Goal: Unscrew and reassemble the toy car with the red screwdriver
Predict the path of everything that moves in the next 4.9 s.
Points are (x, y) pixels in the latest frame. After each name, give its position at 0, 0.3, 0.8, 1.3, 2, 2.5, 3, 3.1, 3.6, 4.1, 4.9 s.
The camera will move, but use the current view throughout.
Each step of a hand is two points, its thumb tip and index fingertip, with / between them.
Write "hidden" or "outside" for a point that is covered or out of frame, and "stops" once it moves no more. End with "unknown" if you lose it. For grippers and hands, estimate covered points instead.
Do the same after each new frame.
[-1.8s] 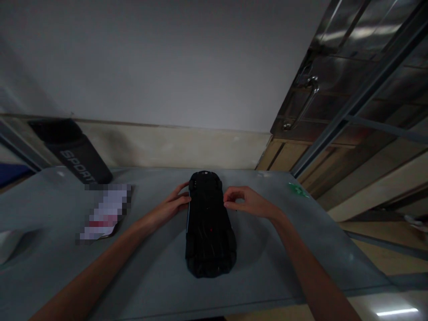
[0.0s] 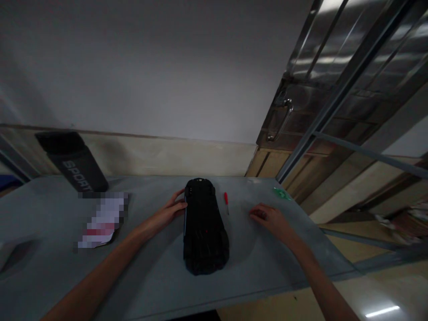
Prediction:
right hand: (251, 215)/(250, 217) (247, 215)/(249, 218) (189, 213)/(191, 212) (185, 213)/(186, 212) (186, 210)/(185, 212) (186, 210)/(185, 212) (185, 210)/(184, 213) (185, 210)/(184, 213) (188, 210)/(186, 211) (189, 210)/(186, 210) (226, 193)/(225, 191)

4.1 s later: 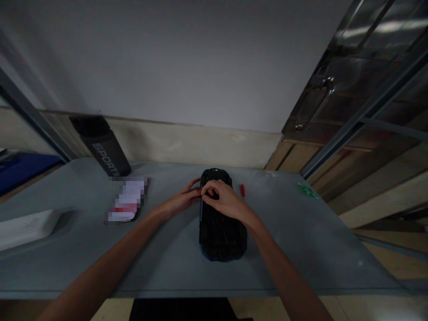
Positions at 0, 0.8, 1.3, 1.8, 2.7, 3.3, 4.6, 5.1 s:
small red screwdriver: (243, 193) (244, 193) (246, 179) (242, 181) (245, 183) stops
right hand: (205, 197)/(202, 197) (243, 184)/(242, 182) (248, 173)/(245, 168) (241, 181)/(238, 177) (237, 181)/(230, 179) (238, 183)/(228, 177) (239, 183)/(231, 176) (237, 181)/(230, 180)

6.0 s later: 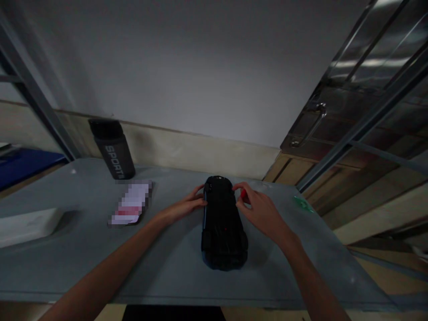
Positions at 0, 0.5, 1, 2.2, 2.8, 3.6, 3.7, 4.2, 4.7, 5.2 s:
small red screwdriver: (243, 193) (214, 191) (212, 190) (212, 191) (212, 190) (207, 193) (208, 191) (207, 192) (239, 183) (240, 195)
left hand: (208, 202)/(209, 184) (208, 203)/(209, 184) (208, 204)/(210, 185) (208, 203)/(211, 188) (209, 203)/(212, 189) (207, 202)/(211, 193) (207, 202)/(211, 191) (206, 204)/(210, 189) (205, 202)/(209, 184) (195, 190)/(200, 180)
right hand: (240, 198)/(233, 190) (209, 192)/(212, 198) (208, 194)/(206, 193) (208, 193)/(204, 191) (207, 191)/(205, 193) (201, 192)/(199, 192) (203, 191)/(199, 188) (206, 193)/(199, 187) (234, 181)/(230, 176) (239, 198)/(238, 196)

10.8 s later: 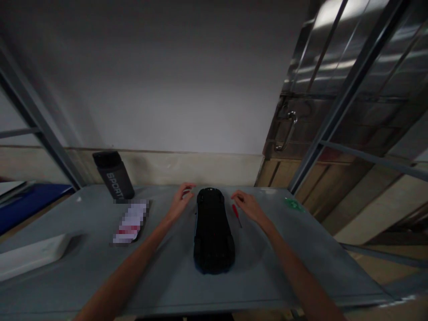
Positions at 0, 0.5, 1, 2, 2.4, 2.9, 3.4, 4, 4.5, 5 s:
small red screwdriver: (236, 213) (239, 212) (234, 201) (232, 201) (234, 201) stops
left hand: (195, 194)/(197, 190) (203, 206)/(202, 191) stops
right hand: (237, 199)/(232, 202) (235, 210)/(232, 208) (232, 203)/(229, 199) (231, 202)/(227, 196) stops

